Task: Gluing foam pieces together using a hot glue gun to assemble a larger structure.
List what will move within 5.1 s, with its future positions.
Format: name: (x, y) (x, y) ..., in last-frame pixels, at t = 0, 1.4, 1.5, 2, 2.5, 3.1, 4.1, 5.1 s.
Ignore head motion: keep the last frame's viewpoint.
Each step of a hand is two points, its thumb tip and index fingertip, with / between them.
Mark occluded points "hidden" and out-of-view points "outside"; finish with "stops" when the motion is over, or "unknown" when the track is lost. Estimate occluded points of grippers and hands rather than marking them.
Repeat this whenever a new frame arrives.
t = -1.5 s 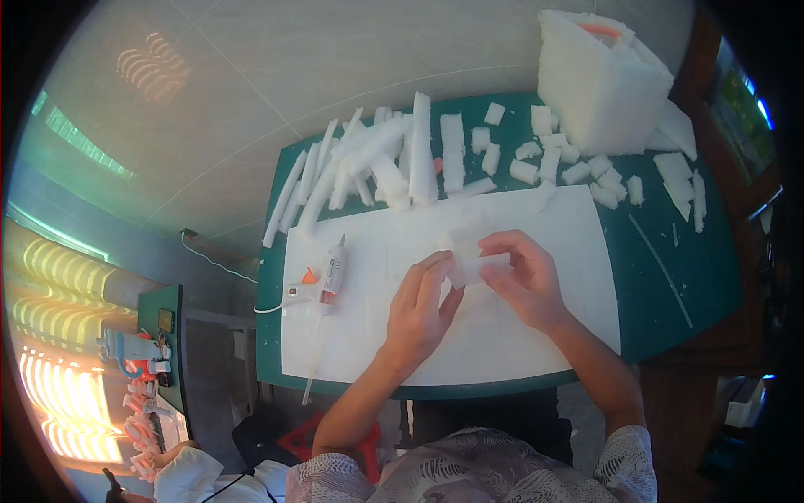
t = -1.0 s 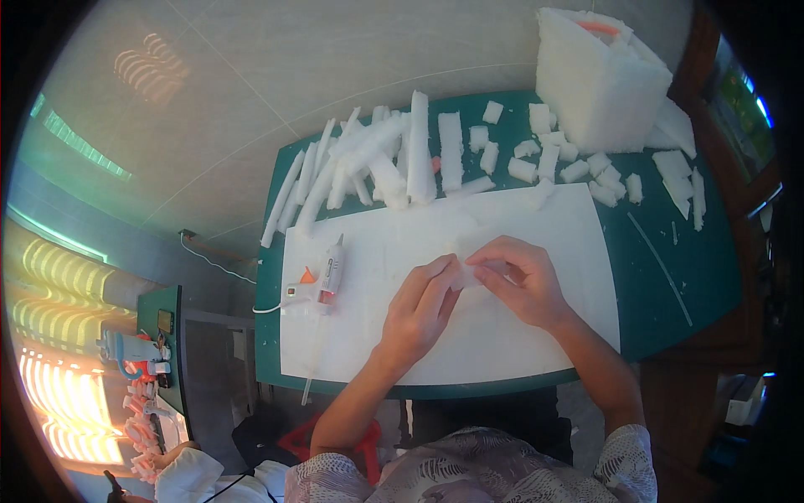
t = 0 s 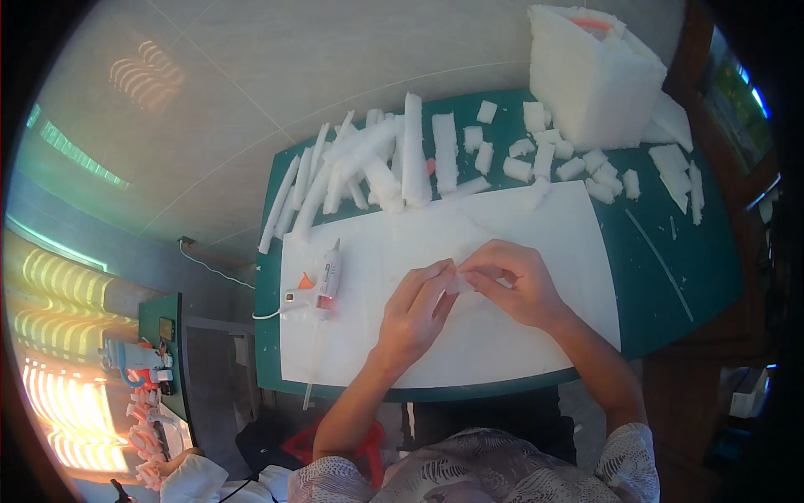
U-shaped white foam assembly: (460, 273) (460, 276) (461, 275) (454, 266) (434, 252) (447, 254) (451, 253) (444, 256)
left hand: (452, 288)/(451, 270) (454, 292)/(449, 289) (455, 292)/(449, 289) (438, 288)/(422, 275) (408, 271)/(382, 246) (364, 297)/(353, 268) (316, 313)/(318, 289) (341, 312)/(349, 293)
right hand: (473, 279)/(463, 270) (469, 282)/(461, 273) (470, 282)/(462, 273) (495, 272)/(490, 228) (479, 261)/(495, 202) (485, 268)/(487, 213) (488, 263)/(482, 218) (483, 267)/(477, 228)

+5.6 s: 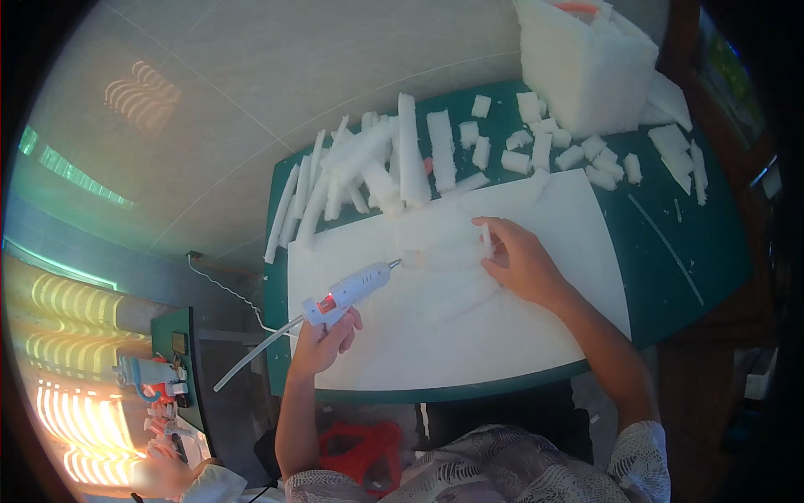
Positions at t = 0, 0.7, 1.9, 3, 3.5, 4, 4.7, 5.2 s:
white hot glue gun: (347, 293) (342, 293) (400, 290) (320, 317) (330, 308) stops
flat white foam strip: (462, 301) (462, 301) (462, 301) (462, 301) (462, 301) (469, 288) (466, 240) (474, 241)
left hand: (348, 315)/(354, 314) (344, 317)/(350, 312) (398, 315)/(406, 294) (324, 335)/(313, 316) (313, 334)/(313, 308) (481, 309)/(484, 289) (451, 264)/(463, 242) (456, 262)/(468, 243)

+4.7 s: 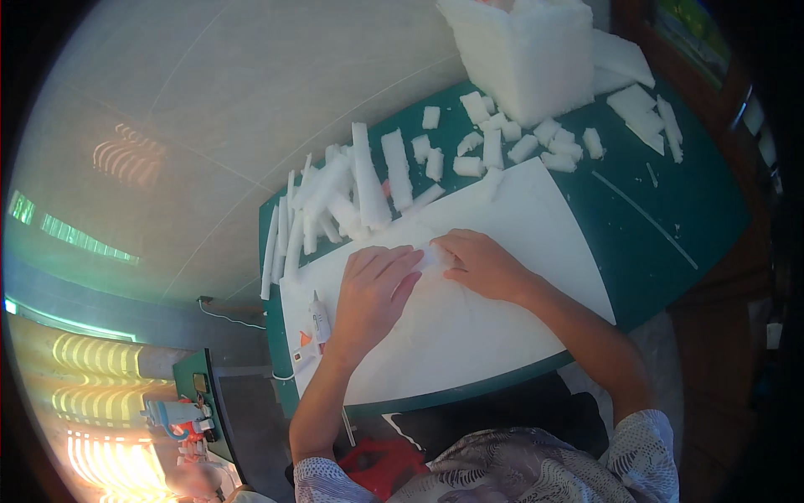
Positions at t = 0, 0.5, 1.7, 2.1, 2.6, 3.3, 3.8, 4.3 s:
U-shaped white foam assembly: (425, 265) (432, 265) (429, 265) (423, 261) (399, 271) stops
flat white foam strip: (418, 255) (427, 254) (423, 250) (415, 248) (393, 261) stops
left hand: (415, 279)/(420, 256) (419, 276)/(425, 256) (408, 275)/(422, 254) (402, 276)/(415, 255) (336, 278)/(341, 262) (389, 290)/(369, 262) (389, 286)/(367, 270) (384, 287)/(370, 269)
right hand: (448, 274)/(437, 246) (449, 277)/(435, 247) (436, 273)/(433, 247) (434, 274)/(419, 239) (436, 268)/(428, 243) stops

